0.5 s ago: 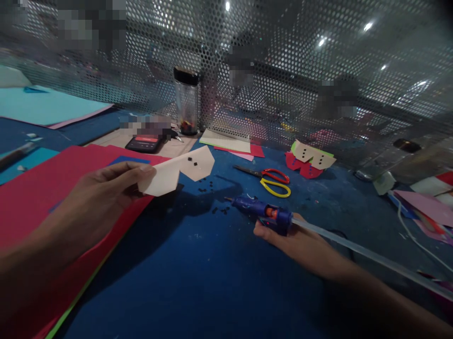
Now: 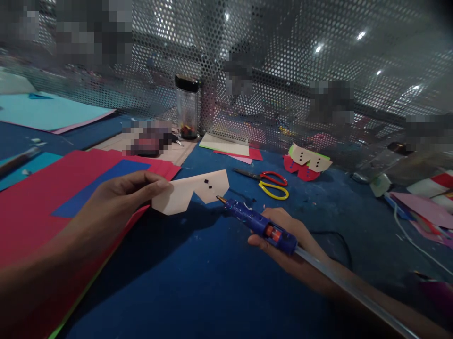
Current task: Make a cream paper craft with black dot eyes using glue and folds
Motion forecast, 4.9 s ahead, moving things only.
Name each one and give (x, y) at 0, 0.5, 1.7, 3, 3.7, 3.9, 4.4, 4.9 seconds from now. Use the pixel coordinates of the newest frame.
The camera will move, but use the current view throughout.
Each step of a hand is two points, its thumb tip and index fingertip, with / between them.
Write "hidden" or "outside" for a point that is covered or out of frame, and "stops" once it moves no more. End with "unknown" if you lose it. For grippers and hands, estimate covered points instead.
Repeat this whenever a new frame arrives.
blue hot glue gun: (260, 226) (258, 229) (256, 230) (258, 231) (256, 229) (258, 231) (267, 226) (266, 215)
right hand: (251, 235)/(260, 237) (251, 235)/(252, 228) (258, 238)/(251, 229) (255, 237)/(253, 229) (254, 234)/(254, 229) (255, 238)/(254, 230) (255, 232)/(259, 230) (257, 219)/(260, 216)

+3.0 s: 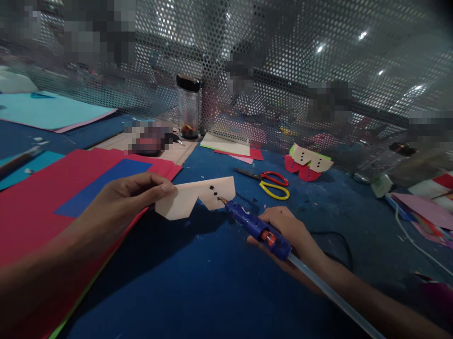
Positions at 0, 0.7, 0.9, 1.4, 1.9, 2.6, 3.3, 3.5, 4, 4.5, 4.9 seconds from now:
cream folded paper cutout: (195, 195) (196, 195) (196, 195) (196, 194) (196, 193) (194, 188) (203, 196) (205, 194) (211, 199) (214, 200) (215, 205)
blue hot glue gun: (259, 231) (257, 228) (259, 231) (268, 226) (267, 214) (269, 210) (275, 215) (269, 222) (240, 243) (239, 242) (236, 243)
small black paper dot: (219, 199) (219, 198) (219, 199) (219, 198) (217, 197) (215, 191) (224, 197) (226, 195) (232, 197) (234, 197) (235, 203)
left hand: (177, 184)/(171, 196) (176, 186)/(171, 197) (177, 186)/(171, 196) (173, 186)/(169, 195) (177, 183)/(172, 193) (172, 184)/(169, 189) (177, 193)/(181, 197) (181, 194)/(184, 197) (188, 204)/(190, 204) (192, 209)/(192, 207) (192, 211)/(193, 211)
right hand: (256, 237)/(254, 229) (255, 233)/(255, 228) (255, 237)/(255, 230) (256, 232)/(259, 230) (257, 219)/(261, 216) (258, 216)/(260, 213) (259, 220)/(262, 218) (252, 227)/(256, 227) (231, 248)/(237, 244) (234, 245)/(233, 243) (237, 246)/(231, 244)

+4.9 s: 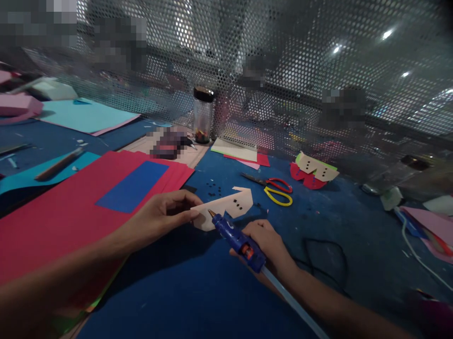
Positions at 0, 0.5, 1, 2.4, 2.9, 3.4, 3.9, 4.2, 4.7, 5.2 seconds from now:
cream folded paper cutout: (223, 207) (223, 208) (223, 207) (222, 205) (219, 198) (207, 178) (194, 162) (196, 164) (198, 166) (200, 167)
blue hot glue gun: (239, 242) (238, 243) (238, 242) (240, 239) (247, 235) (257, 224) (260, 215) (261, 215) (260, 221) (258, 221)
small black paper dot: (241, 207) (240, 208) (240, 207) (240, 205) (237, 198) (223, 174) (210, 156) (211, 158) (213, 161) (215, 163)
left hand: (203, 211)/(204, 211) (204, 212)/(204, 211) (204, 213)/(204, 212) (203, 211)/(203, 210) (201, 204)/(199, 204) (190, 188)/(188, 188) (174, 175)/(172, 174) (176, 180)/(172, 175) (178, 181)/(177, 177) (181, 182)/(179, 179)
right hand: (240, 245)/(235, 243) (239, 249)/(237, 244) (242, 250)/(239, 245) (239, 245)/(239, 242) (237, 243)/(245, 243) (243, 234)/(247, 235) (250, 224)/(253, 230) (255, 227)/(262, 235) (257, 233)/(266, 239) (256, 232)/(266, 240)

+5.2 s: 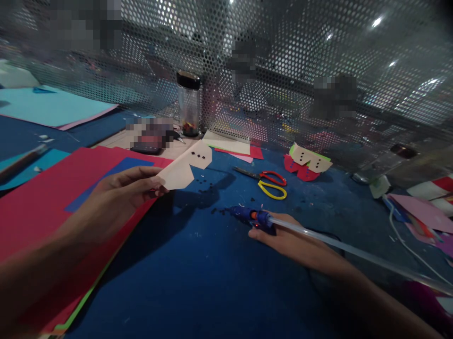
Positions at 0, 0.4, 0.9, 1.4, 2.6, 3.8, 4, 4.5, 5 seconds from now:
cream folded paper cutout: (186, 163) (189, 166) (206, 185) (212, 193) (214, 196) stops
blue hot glue gun: (252, 218) (254, 215) (250, 228) (240, 235) (237, 234) (237, 238) (237, 238) (238, 236) (237, 234)
small black paper dot: (204, 157) (206, 160) (224, 178) (231, 187) (233, 190) stops
small black paper dot: hidden (225, 204) (209, 199) (202, 202) stops
left hand: (165, 181)/(164, 177) (166, 182)/(165, 178) (182, 200)/(184, 194) (189, 207)/(193, 203) (190, 209)/(194, 207) stops
right hand: (249, 229)/(261, 236) (251, 226)/(258, 233) (240, 240)/(249, 240) (236, 243)/(235, 235) (237, 244)/(233, 235) (236, 244)/(233, 235) (235, 245)/(232, 236) (236, 242)/(233, 234) (238, 241)/(235, 232)

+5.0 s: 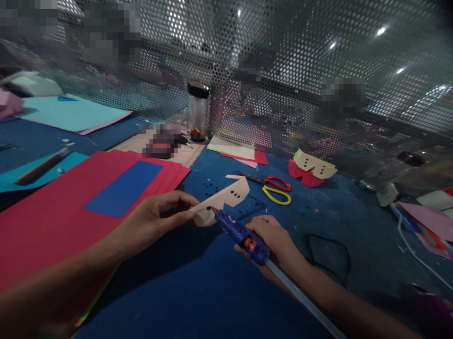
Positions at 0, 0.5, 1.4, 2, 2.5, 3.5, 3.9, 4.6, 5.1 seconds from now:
cream folded paper cutout: (221, 200) (222, 200) (218, 196) (219, 197) (220, 198) (219, 197) (219, 197) (209, 183) (192, 165)
blue hot glue gun: (242, 237) (243, 238) (242, 238) (240, 237) (241, 237) (242, 237) (243, 237) (263, 219) (266, 213)
small black paper dot: (239, 196) (240, 198) (237, 190) (238, 192) (239, 193) (238, 194) (238, 194) (226, 177) (208, 158)
small black paper dot: (209, 208) (209, 208) (205, 203) (206, 204) (207, 205) (206, 206) (206, 205) (198, 191) (182, 173)
left hand: (199, 212)/(200, 210) (199, 212)/(200, 209) (196, 207)/(196, 205) (197, 208)/(197, 206) (196, 209)/(198, 207) (196, 209)/(198, 207) (197, 209)/(197, 207) (188, 196)/(189, 193) (174, 181)/(172, 178)
right hand: (242, 244)/(240, 236) (242, 245)/(240, 238) (237, 246)/(240, 239) (238, 247)/(242, 240) (238, 247)/(242, 240) (242, 246)/(245, 241) (242, 245)/(245, 239) (250, 231)/(254, 233) (261, 226)/(267, 234)

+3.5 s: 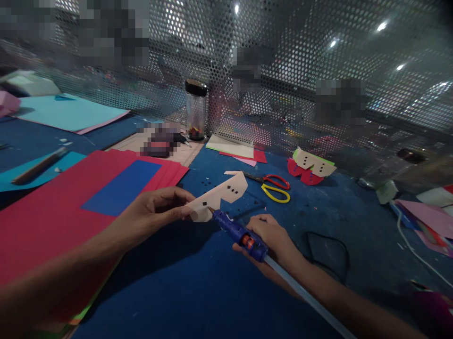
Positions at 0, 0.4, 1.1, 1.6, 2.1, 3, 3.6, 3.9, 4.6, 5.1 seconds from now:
cream folded paper cutout: (217, 196) (217, 196) (207, 182) (190, 163) (191, 165) (194, 169) (208, 182) (215, 192) (218, 197) (219, 198)
blue hot glue gun: (241, 235) (241, 235) (261, 217) (265, 211) (267, 215) (264, 216) (262, 226) (252, 242) (245, 241) (243, 241)
small black paper dot: (236, 192) (236, 192) (224, 176) (206, 157) (207, 158) (211, 162) (225, 177) (233, 187) (237, 193) (237, 194)
small black paper dot: (205, 204) (205, 203) (196, 189) (180, 172) (180, 173) (183, 176) (197, 190) (202, 200) (205, 204) (206, 205)
small black paper dot: hidden hidden hidden hidden hidden (239, 209) (221, 204) (212, 209) stops
left hand: (194, 207)/(196, 206) (195, 208)/(196, 206) (186, 195)/(187, 192) (172, 180)/(170, 176) (172, 182)/(170, 178) (175, 184)/(172, 182) (186, 196)/(186, 193) (193, 204)/(193, 201) (197, 210)/(197, 207) (197, 211)/(198, 208)
right hand: (241, 244)/(243, 239) (240, 244)/(244, 238) (249, 229)/(253, 231) (260, 224)/(266, 232) (267, 228)/(274, 234) (264, 228)/(274, 234) (251, 240)/(262, 237) (255, 251)/(247, 243) (249, 250)/(243, 240) (249, 249)/(244, 239)

